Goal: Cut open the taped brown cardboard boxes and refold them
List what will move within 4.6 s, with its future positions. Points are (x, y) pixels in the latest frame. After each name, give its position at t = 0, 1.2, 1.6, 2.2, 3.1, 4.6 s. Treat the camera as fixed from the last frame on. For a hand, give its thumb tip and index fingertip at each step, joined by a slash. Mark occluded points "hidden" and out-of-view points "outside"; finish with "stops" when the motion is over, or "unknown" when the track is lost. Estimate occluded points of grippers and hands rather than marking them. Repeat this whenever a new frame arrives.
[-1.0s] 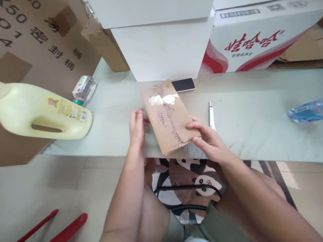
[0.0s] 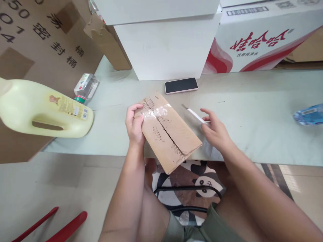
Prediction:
taped brown cardboard box: (169, 132) (170, 133) (169, 134) (170, 133) (166, 136) (185, 122)
white utility knife: (196, 116) (186, 139) (181, 138) (184, 141) (203, 137) (228, 105)
left hand: (143, 115)/(142, 109) (150, 116)/(151, 111) (150, 117)/(151, 111) (149, 117)/(151, 111) (130, 109)/(140, 113) (122, 111)/(135, 115)
right hand: (202, 126)/(198, 112) (183, 140)/(177, 139) (177, 140)/(172, 135) (178, 141)/(174, 139) (196, 140)/(191, 138) (195, 151)/(191, 126)

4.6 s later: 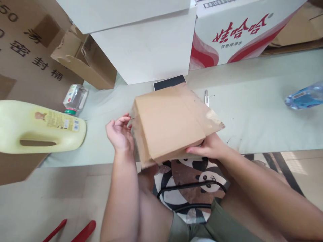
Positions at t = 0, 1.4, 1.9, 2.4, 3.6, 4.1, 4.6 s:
taped brown cardboard box: (174, 123) (176, 107) (169, 122) (163, 124) outside (306, 25) (306, 25)
left hand: (110, 119)/(125, 122) (135, 119)/(137, 121) unknown
right hand: (186, 151)/(182, 125) (204, 115)/(202, 116) (207, 122)/(202, 124) (205, 114)/(201, 116) outside outside (194, 70)/(187, 73)

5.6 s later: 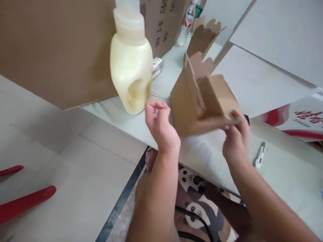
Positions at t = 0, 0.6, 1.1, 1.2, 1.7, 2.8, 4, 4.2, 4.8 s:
taped brown cardboard box: hidden (253, 155) (244, 156) (244, 157) (228, 140) (252, 140) (219, 149) (220, 150) (225, 153)
white utility knife: (260, 155) (260, 155) (260, 155) (260, 155) (260, 155) (260, 155) (254, 154) (260, 159) outside
left hand: (169, 109)/(164, 111) (243, 125)/(237, 132) (252, 128)/(246, 125) (249, 130)/(246, 129) (224, 113)/(217, 113) (235, 149)/(223, 149) (237, 129)/(221, 116) (239, 129)/(223, 117) (238, 130)/(224, 118)

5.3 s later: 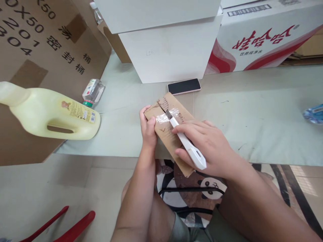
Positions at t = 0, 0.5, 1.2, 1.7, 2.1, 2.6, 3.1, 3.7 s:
white utility knife: (187, 140) (193, 140) (189, 138) (191, 138) (197, 142) (199, 142) (201, 142) (206, 143)
right hand: (176, 148)/(174, 136) (179, 138)/(174, 127) (179, 133)/(176, 128) (179, 134)/(179, 131) (183, 135)/(183, 134) (184, 135)/(183, 133) (186, 135)/(184, 133) (188, 136)/(186, 133)

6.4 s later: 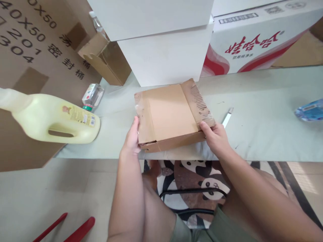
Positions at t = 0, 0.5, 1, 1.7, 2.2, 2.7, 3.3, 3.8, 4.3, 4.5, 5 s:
taped brown cardboard box: (172, 116) (177, 123) (172, 135) (181, 113) outside (305, 42) stops
taped brown cardboard box: (107, 61) (107, 61) (107, 61) (107, 61) (107, 61) (107, 61) (107, 61) (83, 83) (168, 129) (151, 125) (173, 116)
right hand: (199, 120)/(195, 123) (214, 121)/(205, 120) (211, 119)/(208, 119) (226, 126)/(223, 131) outside outside (140, 98)/(135, 91) (110, 85)/(108, 79) (194, 118)/(195, 109) (195, 122)/(195, 114) (200, 120)/(205, 102)

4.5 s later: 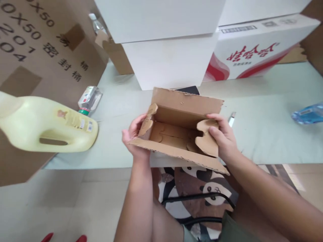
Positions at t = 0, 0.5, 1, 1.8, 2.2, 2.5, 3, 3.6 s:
taped brown cardboard box: (179, 131) (215, 120) (194, 130) (218, 100) (240, 112) (220, 124) (191, 133) (192, 133)
white utility knife: (232, 120) (232, 120) (232, 120) (232, 120) (232, 120) (232, 120) (232, 120) (227, 127)
left hand: (119, 127)/(146, 118) (146, 128)/(153, 119) (152, 121)/(156, 118) (156, 118)/(162, 120) (182, 129)/(184, 147) (159, 118)/(155, 112) (157, 122)/(149, 115) (157, 122)/(149, 115)
right hand: (207, 127)/(205, 119) (213, 125)/(215, 107) (219, 131)/(203, 129) (218, 140)/(204, 115) (234, 131)/(215, 114) (213, 141)/(200, 125) (218, 122)/(202, 122) (227, 126)/(215, 119)

